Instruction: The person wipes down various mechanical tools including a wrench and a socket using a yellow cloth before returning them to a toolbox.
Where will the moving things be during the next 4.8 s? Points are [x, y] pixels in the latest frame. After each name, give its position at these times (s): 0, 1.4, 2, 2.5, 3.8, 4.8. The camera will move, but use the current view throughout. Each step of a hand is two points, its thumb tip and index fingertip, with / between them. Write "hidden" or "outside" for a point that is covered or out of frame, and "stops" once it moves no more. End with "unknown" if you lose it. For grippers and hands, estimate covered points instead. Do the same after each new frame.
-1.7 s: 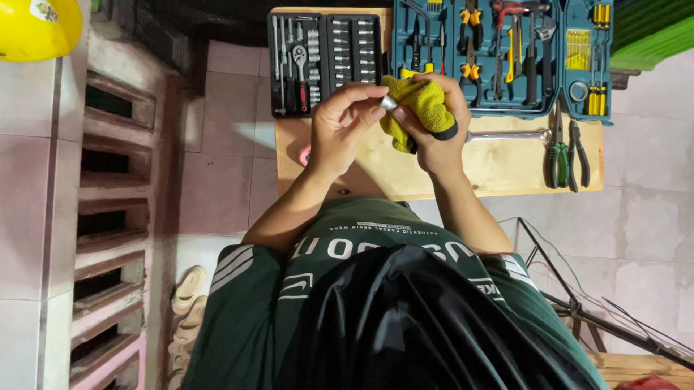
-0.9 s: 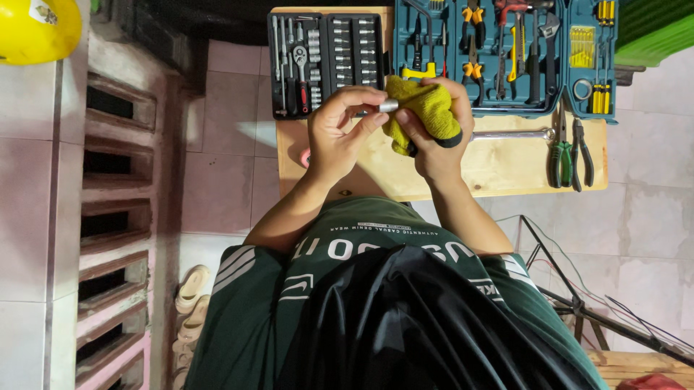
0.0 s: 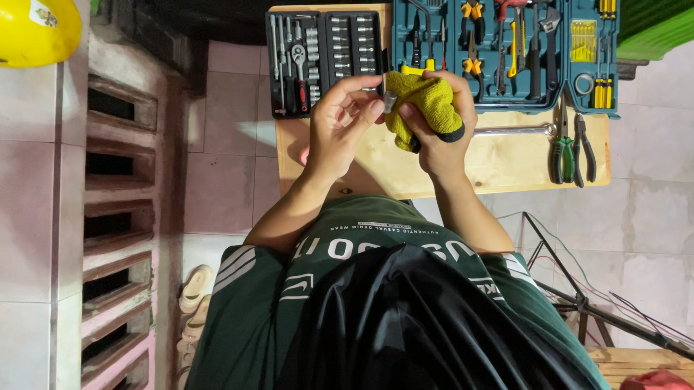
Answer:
yellow cloth with dark edge: [424, 107] [410, 122] [407, 125] [410, 120] [419, 122] [421, 120]
left hand: [380, 107]/[379, 82] [382, 115]/[385, 103] [379, 118]/[378, 86] [387, 110]/[389, 75] [393, 113]/[383, 108] [394, 115]/[383, 107]
right hand: [401, 107]/[429, 79] [392, 117]/[407, 101] [395, 125]/[400, 100] [402, 113]/[415, 94] [400, 119]/[417, 94] [402, 116]/[421, 92]

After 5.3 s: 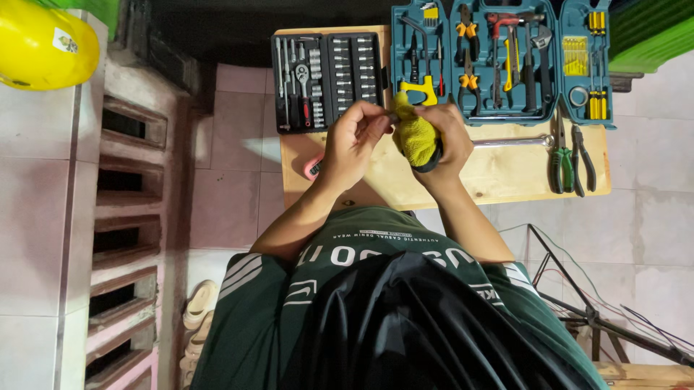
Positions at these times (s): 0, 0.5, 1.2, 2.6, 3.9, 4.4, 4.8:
yellow cloth with dark edge: [415, 133] [423, 125] [422, 120] [407, 121] [421, 115] [461, 107] [466, 106]
small chrome socket: [391, 117] [386, 115] [384, 113] [388, 114] [387, 115] [335, 77] hidden
left hand: [386, 120]/[388, 119] [386, 123]/[381, 109] [381, 119]/[374, 86] [384, 122]/[385, 109] [380, 120]/[383, 108] [335, 80]/[332, 72] [319, 84]/[323, 80]
right hand: [397, 127]/[422, 112] [401, 126]/[427, 102] [404, 125]/[430, 97] [389, 124]/[407, 100] [402, 117]/[418, 94] [441, 103]/[465, 82] [446, 104]/[470, 82]

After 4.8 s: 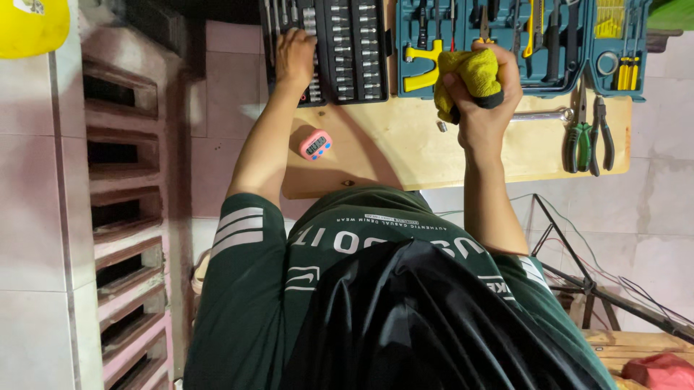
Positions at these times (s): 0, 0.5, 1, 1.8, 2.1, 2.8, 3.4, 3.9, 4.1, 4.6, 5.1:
yellow cloth with dark edge: [470, 80] [465, 81] [520, 76] [523, 82] [505, 75] [417, 75] [420, 74] [443, 69] [450, 76] [448, 90] [455, 89]
small chrome socket: [441, 127] [441, 127] [441, 127] [427, 76] [420, 52] [378, 75] [392, 72] [416, 75] [423, 76] [427, 80] [430, 83]
left hand: [308, 45]/[313, 40] [302, 53]/[313, 45] [401, 83]/[402, 83] [434, 128]/[436, 129] [418, 58]/[417, 45] [370, 78]/[373, 63] [386, 73]/[390, 62] [402, 77]/[404, 62] [412, 84]/[413, 76] [418, 85]/[420, 51] [415, 83]/[418, 71]
right hand: [447, 77]/[475, 52] [441, 77]/[471, 53] [495, 70]/[536, 46] [497, 76]/[537, 51] [484, 73]/[530, 45] [403, 84]/[424, 54] [400, 81]/[422, 47] [421, 71]/[445, 39] [427, 76]/[450, 48] [422, 93]/[453, 66] [432, 81]/[460, 65]

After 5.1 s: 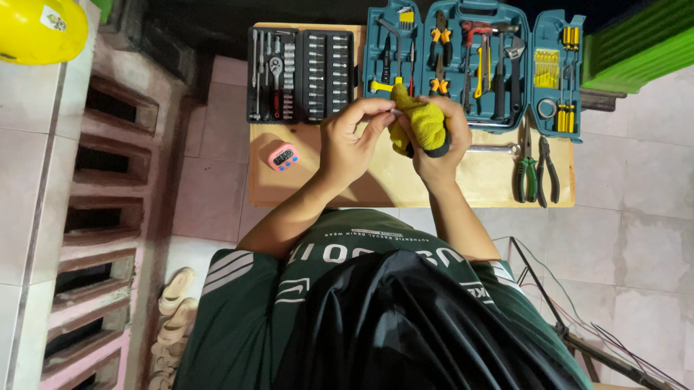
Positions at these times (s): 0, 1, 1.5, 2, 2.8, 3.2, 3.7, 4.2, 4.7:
yellow cloth with dark edge: [421, 122] [418, 116] [413, 120] [418, 118] [416, 126] [398, 128] [410, 128] [415, 129] [394, 134]
small chrome socket: [395, 112] [379, 111] [387, 118] [386, 109] [386, 121] stops
left hand: [386, 114]/[388, 105] [371, 113]/[371, 105] [379, 121]/[381, 107] [380, 118]/[384, 101] [379, 123]/[381, 118] [377, 120]/[380, 115] [385, 126]/[389, 112] [379, 120]/[386, 112] [372, 129]/[378, 105]
right hand: [402, 116]/[424, 103] [401, 119]/[424, 91] [395, 113]/[410, 96] [401, 111]/[421, 93] [396, 123]/[413, 104] [378, 128]/[395, 109] [390, 122]/[410, 104] [398, 118]/[417, 103] [382, 130]/[389, 114]

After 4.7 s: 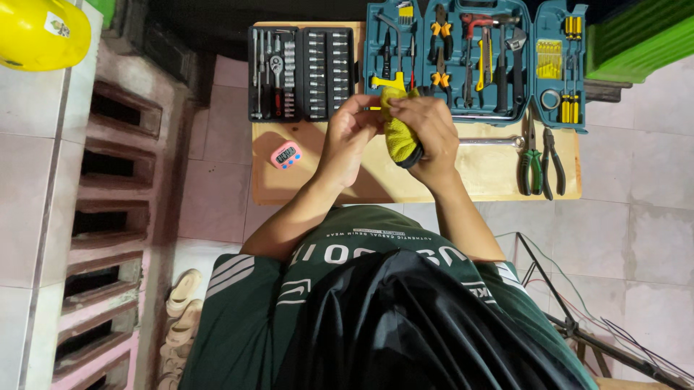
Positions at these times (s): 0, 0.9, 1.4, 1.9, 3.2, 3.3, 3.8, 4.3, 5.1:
yellow cloth with dark edge: [400, 130] [426, 120] [424, 120] [420, 120] [431, 111] [433, 113] [416, 127] [414, 123] [409, 127]
small chrome socket: [392, 113] [391, 116] [393, 126] [385, 109] [382, 102] [383, 101] [390, 113] [388, 108] [380, 107]
left hand: [377, 126]/[383, 102] [392, 125]/[381, 116] [391, 128]/[391, 116] [385, 115]/[380, 104] [373, 106]/[383, 94] [373, 106]/[382, 93] [386, 118]/[383, 98] [382, 115]/[381, 106] [377, 114]/[372, 100]
right hand: [388, 127]/[396, 111] [399, 121]/[422, 98] [404, 120]/[418, 93] [398, 119]/[420, 94] [411, 108]/[432, 80] [412, 109]/[434, 80] [392, 126]/[410, 105] [389, 122]/[414, 98] [387, 123]/[409, 105]

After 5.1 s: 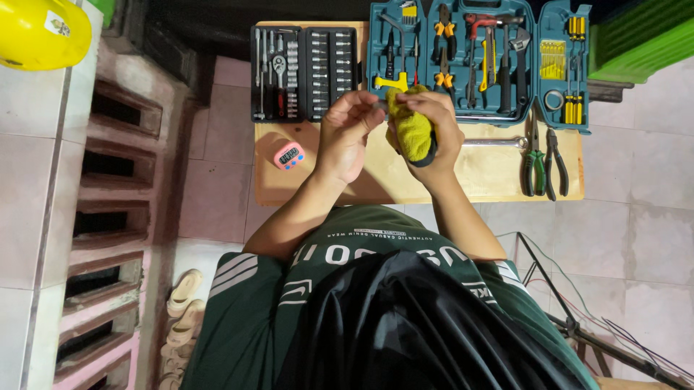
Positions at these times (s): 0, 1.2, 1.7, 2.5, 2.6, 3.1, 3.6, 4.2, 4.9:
left hand: [379, 113]/[374, 99] [380, 118]/[374, 104] [380, 120]/[374, 106] [377, 115]/[378, 100] [377, 114]/[379, 94] [378, 115]/[380, 93] [378, 113]/[375, 88] [383, 113]/[385, 88] [376, 113]/[377, 91]

